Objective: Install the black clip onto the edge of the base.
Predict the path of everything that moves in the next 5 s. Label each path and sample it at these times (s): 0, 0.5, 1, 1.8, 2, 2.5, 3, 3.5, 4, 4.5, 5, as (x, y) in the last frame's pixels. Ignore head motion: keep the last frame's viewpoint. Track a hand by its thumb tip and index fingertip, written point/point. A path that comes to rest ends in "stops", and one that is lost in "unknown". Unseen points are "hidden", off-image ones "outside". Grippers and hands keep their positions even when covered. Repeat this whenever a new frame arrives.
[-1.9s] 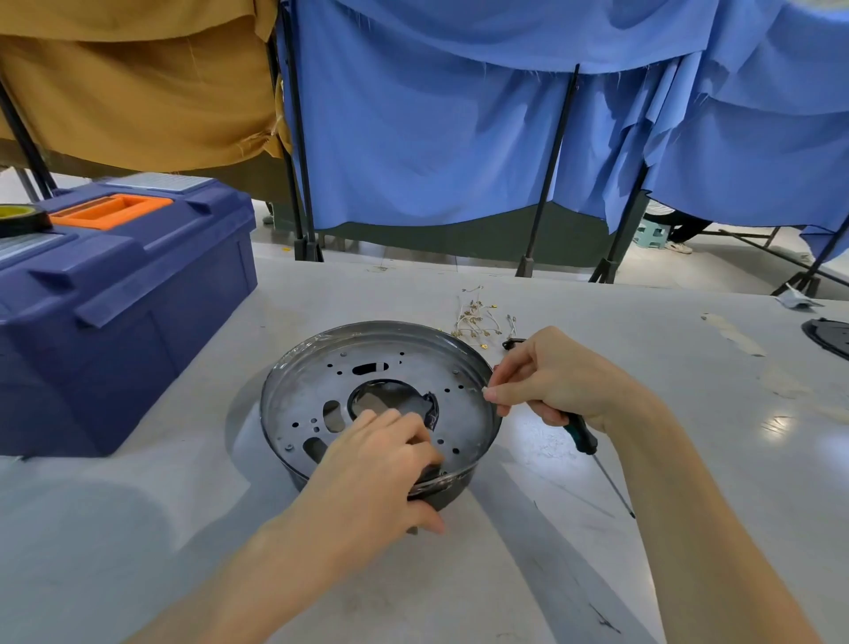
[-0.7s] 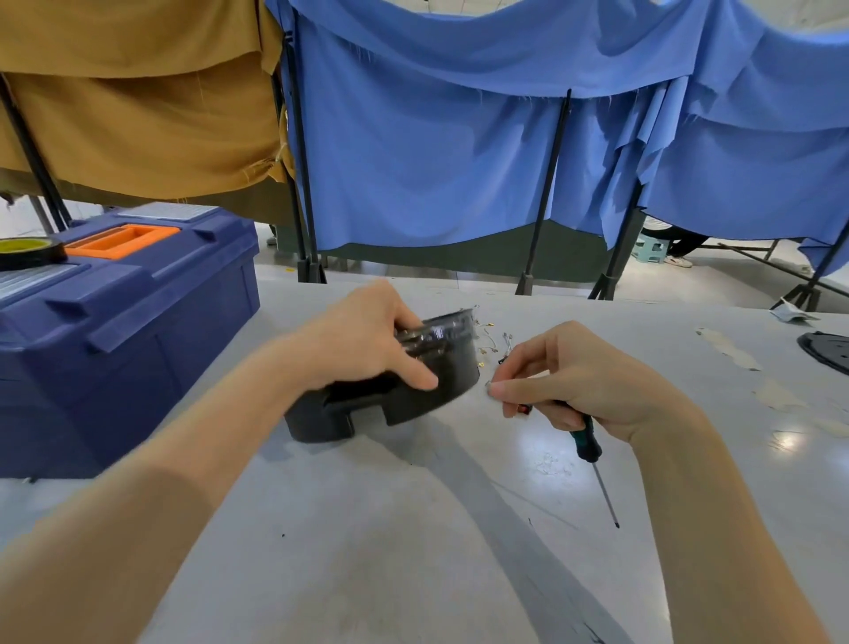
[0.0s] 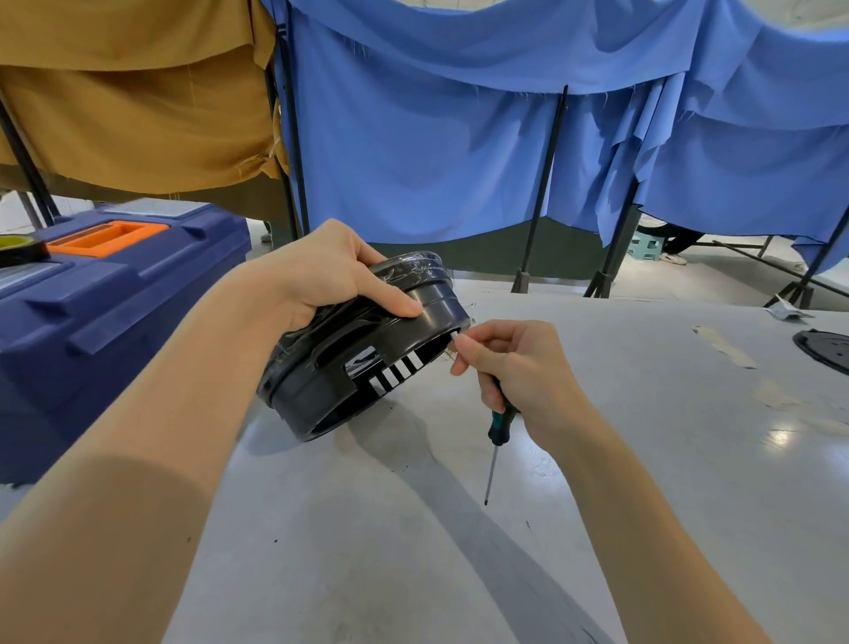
round black metal base: (365, 345) (366, 348) (369, 348) (378, 354) (379, 355) (375, 354) (378, 370) (363, 409) (365, 414) stops
teal-handled screwdriver: (499, 433) (474, 436) (465, 446) (416, 428) (425, 431) (447, 460) (476, 476) (496, 546) (487, 552) (497, 543) (552, 455)
small metal screw: hidden hidden hidden hidden hidden hidden hidden hidden (451, 433) (497, 485) (497, 485)
left hand: (420, 319)/(413, 303) (425, 322)/(416, 308) (426, 318)/(416, 303) (447, 323)/(430, 307) (449, 323)/(431, 306) (443, 320)/(431, 308) (449, 351)/(432, 339) (453, 452)/(452, 412) (443, 437)/(454, 428) (437, 447)/(453, 433) (441, 444)/(458, 425)
right hand: (461, 340)/(457, 355) (454, 340)/(446, 360) (452, 337)/(441, 349) (448, 344)/(451, 339) (454, 348)/(461, 349) (447, 368)/(451, 350) (467, 392)/(452, 373) (471, 454)/(459, 451) (462, 462)/(470, 452) (476, 445)/(504, 446) (474, 403)/(474, 395)

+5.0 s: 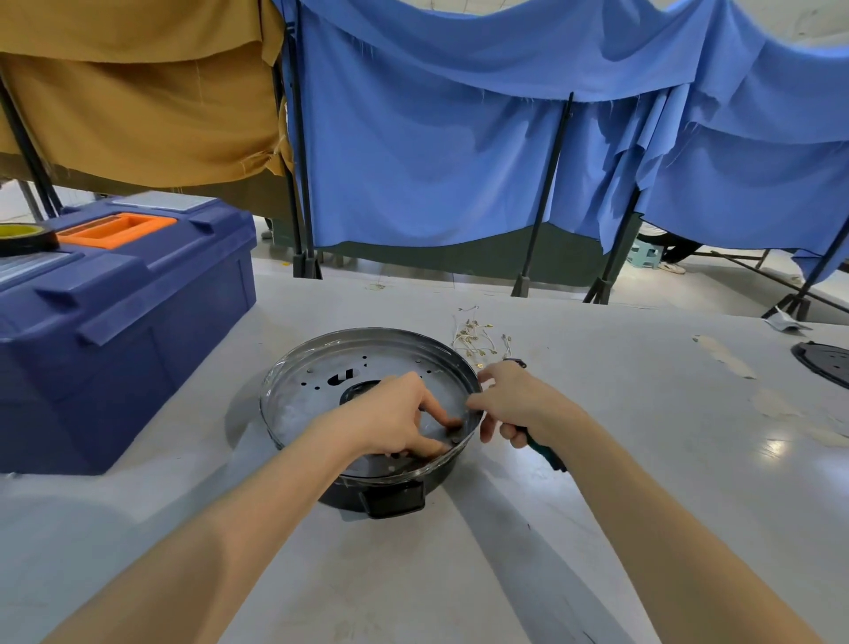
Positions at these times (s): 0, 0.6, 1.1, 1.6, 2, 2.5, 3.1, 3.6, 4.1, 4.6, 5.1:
round black metal base: (371, 414) (375, 494) (381, 520) stops
teal-handled screwdriver: (553, 458) (578, 476) (593, 389) (550, 412) (548, 415) (540, 419) (522, 392) (515, 399) (518, 399) (524, 402) (539, 428)
left hand: (444, 445)/(460, 426) (502, 513)/(450, 477) (520, 520)/(472, 481) (523, 519)/(475, 482) (523, 521)/(467, 489) (513, 506)/(490, 474) (530, 413)/(531, 413) (534, 413)/(532, 409) (530, 418)/(539, 416) (536, 421)/(544, 419) (545, 438)/(562, 441)
right hand: (477, 405)/(477, 397) (486, 431)/(467, 430) (583, 254)/(568, 312) (571, 281)/(566, 320) (562, 287)/(561, 327) (556, 281)/(546, 344) (520, 298)/(491, 332) (482, 357)/(496, 344) (487, 347)/(519, 354) (502, 335)/(545, 369) (496, 274)/(547, 370)

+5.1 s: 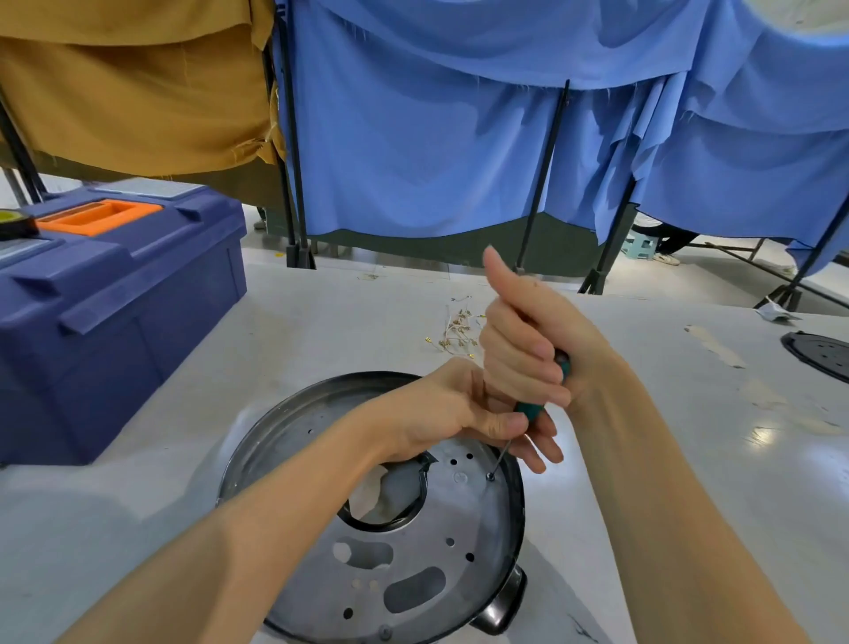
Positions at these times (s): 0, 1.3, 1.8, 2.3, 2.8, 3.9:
teal-handled screwdriver: (527, 414) (496, 396) (505, 398) (500, 392) (507, 400) (506, 398)
left hand: (533, 424)/(549, 427) (493, 413)/(518, 412) (505, 414)/(523, 422) (506, 409)/(520, 414) (512, 420)/(529, 403) (513, 416)/(539, 416)
right hand: (483, 258)/(533, 356) (475, 267)/(495, 338) (475, 267)/(515, 346) (487, 262)/(499, 344) (539, 281)/(508, 352) (517, 295)/(522, 351)

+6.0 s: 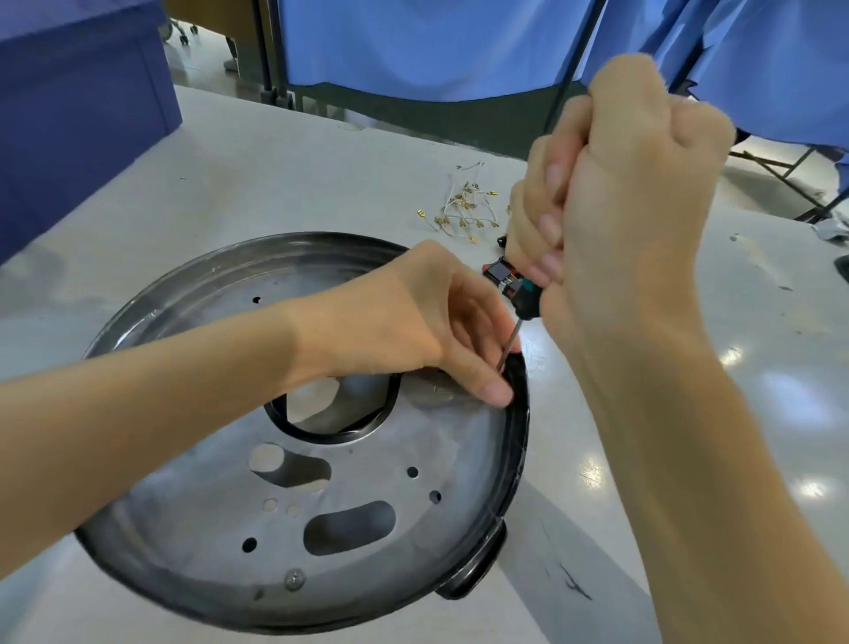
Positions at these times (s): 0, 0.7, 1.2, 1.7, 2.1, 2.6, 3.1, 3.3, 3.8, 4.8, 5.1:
teal-handled screwdriver: hidden (550, 279) (538, 295) (547, 286) (535, 302) (525, 307) (549, 291) (540, 295) (529, 327) (534, 282) (546, 285)
small metal screw: hidden (484, 397) (481, 398) (481, 399) (479, 405) (480, 407) (484, 407) (484, 402) (486, 401) (502, 410) (502, 413)
left hand: (504, 404)/(502, 366) (531, 307)/(541, 319) (516, 309)/(553, 301) (541, 315)/(563, 327) (533, 321)/(563, 333) (519, 322)/(559, 330) (540, 315)/(566, 331) (532, 311)/(563, 315) (541, 313)/(576, 308) (528, 335)/(560, 335) (557, 355)/(569, 289)

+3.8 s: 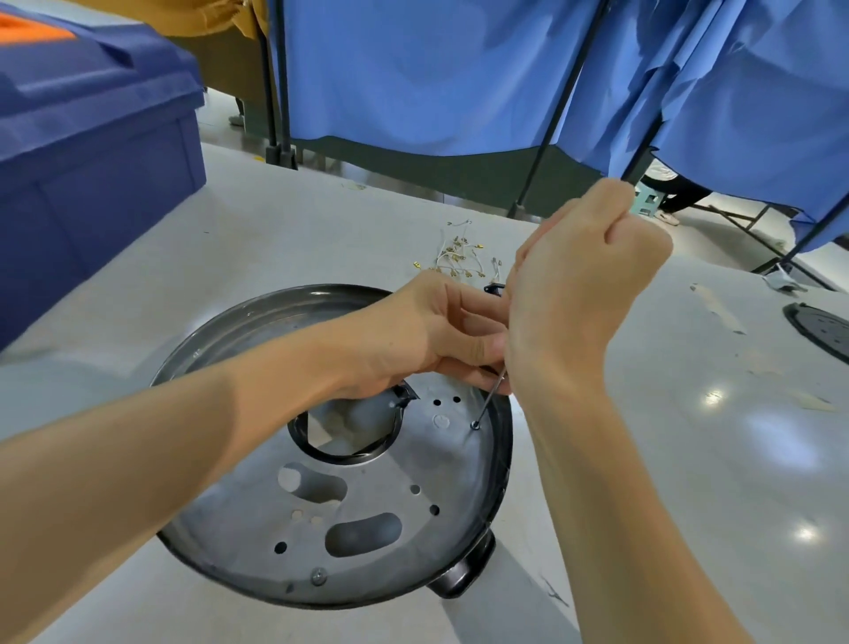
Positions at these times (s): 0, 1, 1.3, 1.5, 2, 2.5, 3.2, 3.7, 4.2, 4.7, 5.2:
teal-handled screwdriver: (508, 364) (510, 329) (519, 332) (534, 330) (533, 330) (524, 331) (528, 334) (527, 333) (532, 342) (539, 341) (688, 362)
left hand: (517, 353)/(543, 349) (509, 370)/(533, 371) (531, 387)/(540, 334) (555, 350)/(552, 319) (540, 362)/(547, 330) (521, 360)/(544, 346) (533, 376)/(537, 339) (525, 359)/(549, 332) (523, 360)/(552, 348) (491, 390)/(507, 364) (477, 424)/(488, 411)
right hand: (596, 198)/(534, 266) (541, 209)/(484, 251) (514, 295)/(516, 248) (485, 276)/(560, 276) (502, 253)/(538, 272) (486, 256)/(530, 284) (506, 257)/(532, 276) (506, 261)/(528, 277) (528, 256)/(518, 257) (525, 214)/(589, 292) (654, 230)/(667, 270)

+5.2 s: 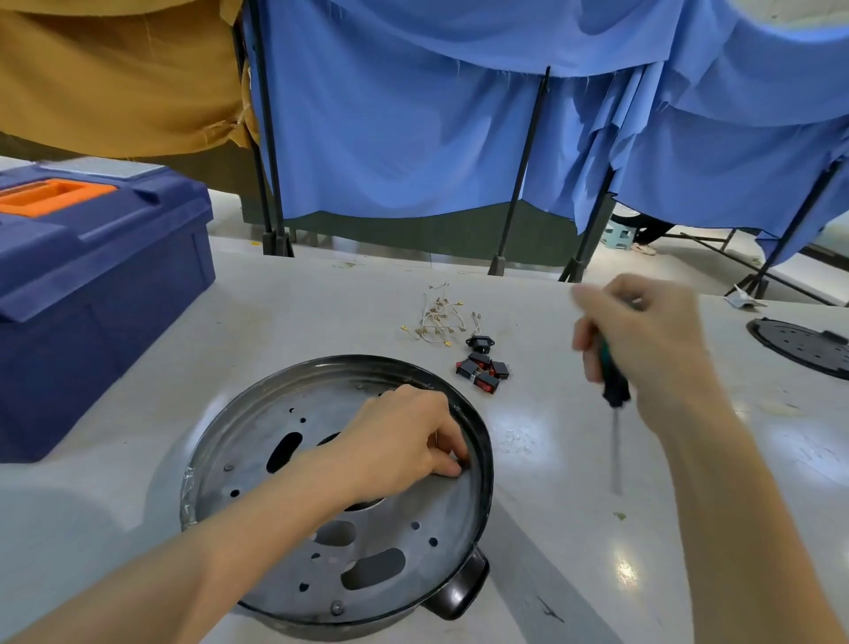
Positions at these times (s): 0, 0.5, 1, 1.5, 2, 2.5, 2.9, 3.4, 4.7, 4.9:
teal-handled screwdriver: (616, 388) (553, 463) (555, 464) (556, 467) (601, 357) (515, 392) (497, 388) (488, 398) (489, 378) (481, 378)
left hand: (463, 463)/(472, 451) (470, 448)/(463, 446) (450, 444)/(467, 446) (451, 445)/(464, 451) (463, 480)/(464, 450) (464, 481)/(461, 450) (462, 479)/(458, 452) (460, 477)/(466, 452) (492, 399)/(498, 409) (491, 396)/(493, 411)
right hand: (573, 288)/(584, 318) (479, 419)/(486, 440) (483, 416)/(489, 443) (467, 411)/(484, 448) (638, 225)/(637, 286) (550, 289)/(540, 346) (528, 314)/(498, 338) (466, 326)/(491, 343) (485, 253)/(460, 321) (441, 247)/(489, 342)

